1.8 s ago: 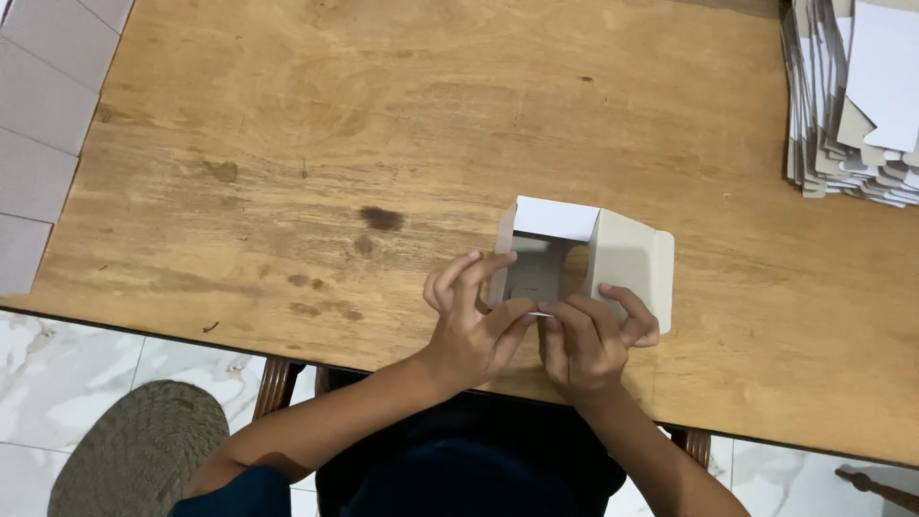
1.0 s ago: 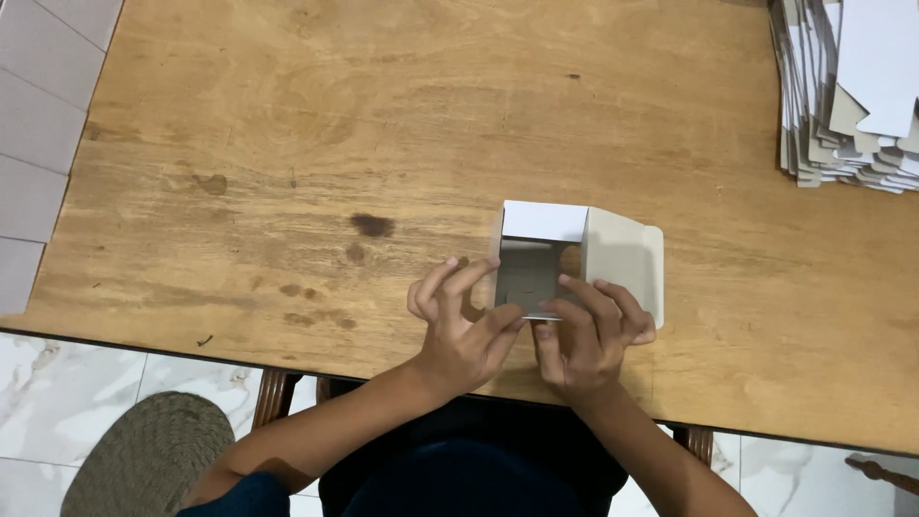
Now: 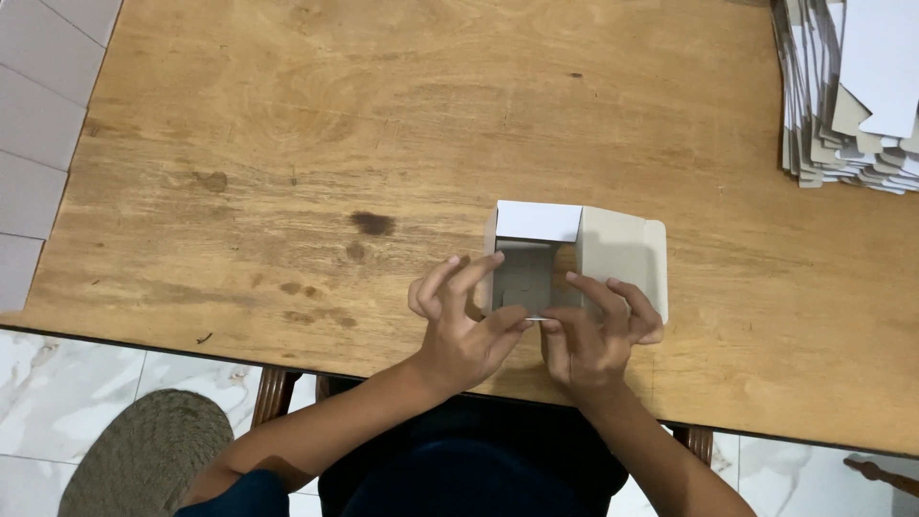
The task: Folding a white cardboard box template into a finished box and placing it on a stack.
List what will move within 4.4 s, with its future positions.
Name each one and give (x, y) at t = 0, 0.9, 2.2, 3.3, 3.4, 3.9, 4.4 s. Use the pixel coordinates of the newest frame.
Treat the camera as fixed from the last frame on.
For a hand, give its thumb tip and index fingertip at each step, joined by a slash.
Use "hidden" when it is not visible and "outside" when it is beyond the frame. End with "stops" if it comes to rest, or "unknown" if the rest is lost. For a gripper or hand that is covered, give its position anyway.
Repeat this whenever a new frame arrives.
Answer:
white cardboard box with oval window: (544, 267) (535, 288) (531, 286) (540, 309) (542, 309) (540, 329) (538, 303)
left hand: (535, 326)/(515, 320) (538, 380)/(510, 282) (517, 382)/(522, 274) (499, 334)/(472, 246) (504, 344)/(478, 255) (519, 373)/(492, 335) (500, 345)/(501, 335)
right hand: (542, 320)/(550, 319) (556, 341)/(560, 308) (558, 340)/(548, 302) (594, 309)/(603, 279) (596, 325)/(599, 296) (572, 399)/(588, 331) (568, 347)/(580, 325)

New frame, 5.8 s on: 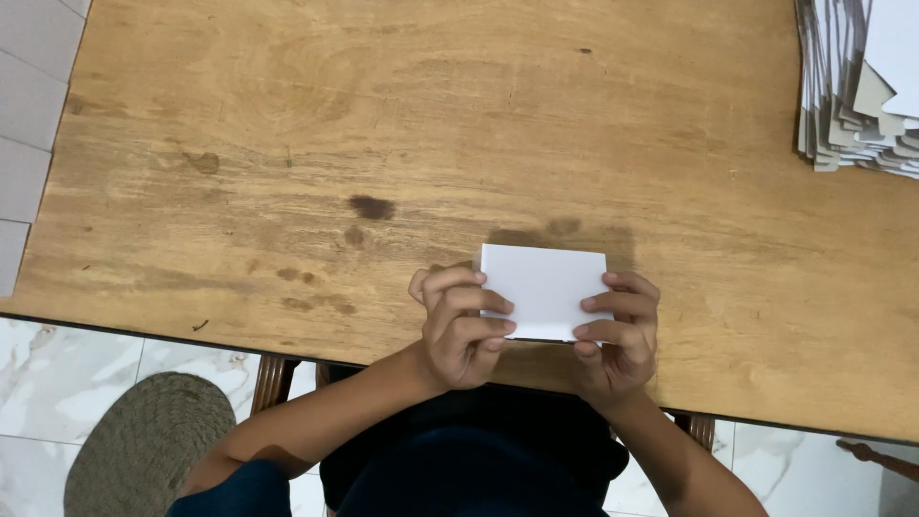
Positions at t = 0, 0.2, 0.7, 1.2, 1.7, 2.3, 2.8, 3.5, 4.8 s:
left hand: (501, 341)/(511, 326) (490, 344)/(513, 328) (482, 333)/(511, 330) stops
right hand: (581, 346)/(579, 329) (581, 345)/(578, 331) (576, 337)/(578, 332) (579, 333)/(577, 329) (580, 334)/(578, 328) (576, 335)/(575, 334) (572, 333)/(576, 329) (566, 332)/(572, 326) (562, 336)/(566, 327)

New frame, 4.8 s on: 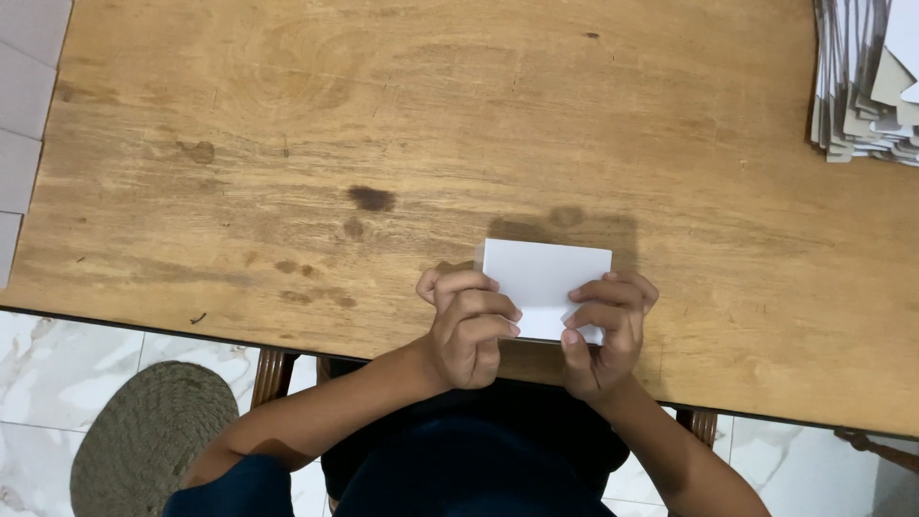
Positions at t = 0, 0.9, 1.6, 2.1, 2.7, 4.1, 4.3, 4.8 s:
white cardboard box with oval window: (546, 292) (545, 292) (551, 278) (547, 261) (550, 257) (570, 293) (575, 307) (556, 296)
left hand: (489, 329)/(517, 331) (511, 322)/(478, 291) (531, 324)/(495, 245) (488, 292)/(478, 255) (517, 304)/(512, 265) (552, 360)/(515, 270) (520, 405)/(522, 267) (541, 398)/(493, 216)
right hand: (566, 332)/(570, 322) (565, 326)/(602, 318) (571, 311)/(622, 242) (556, 314)/(631, 259) (573, 307)/(607, 251) (557, 306)/(615, 193) (676, 323)/(616, 197) (634, 332)/(615, 215)

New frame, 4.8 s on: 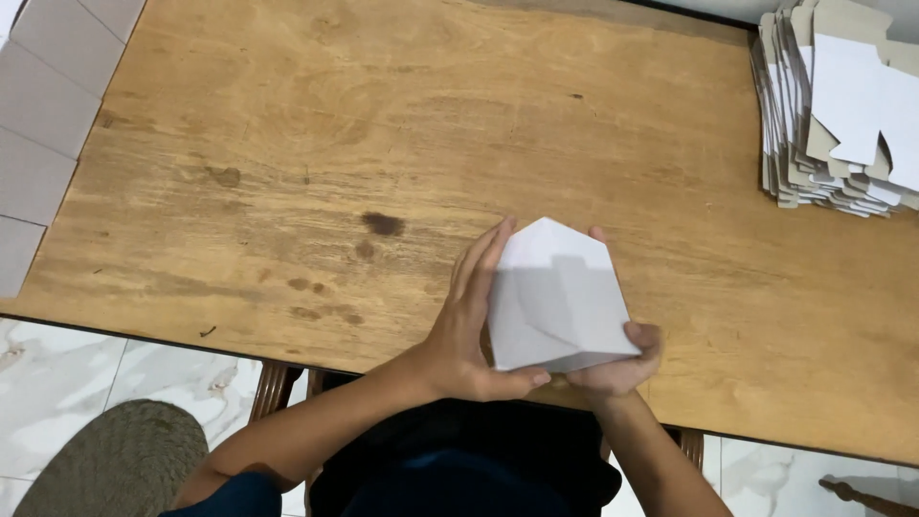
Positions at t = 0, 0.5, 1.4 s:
white cardboard box with oval window: (557, 299) (528, 285) (543, 262)
left hand: (547, 385)/(506, 223) (558, 381)/(514, 292) (509, 279)/(481, 223)
right hand: (626, 331)/(604, 237) (567, 296)/(550, 245) (586, 300)/(599, 214)

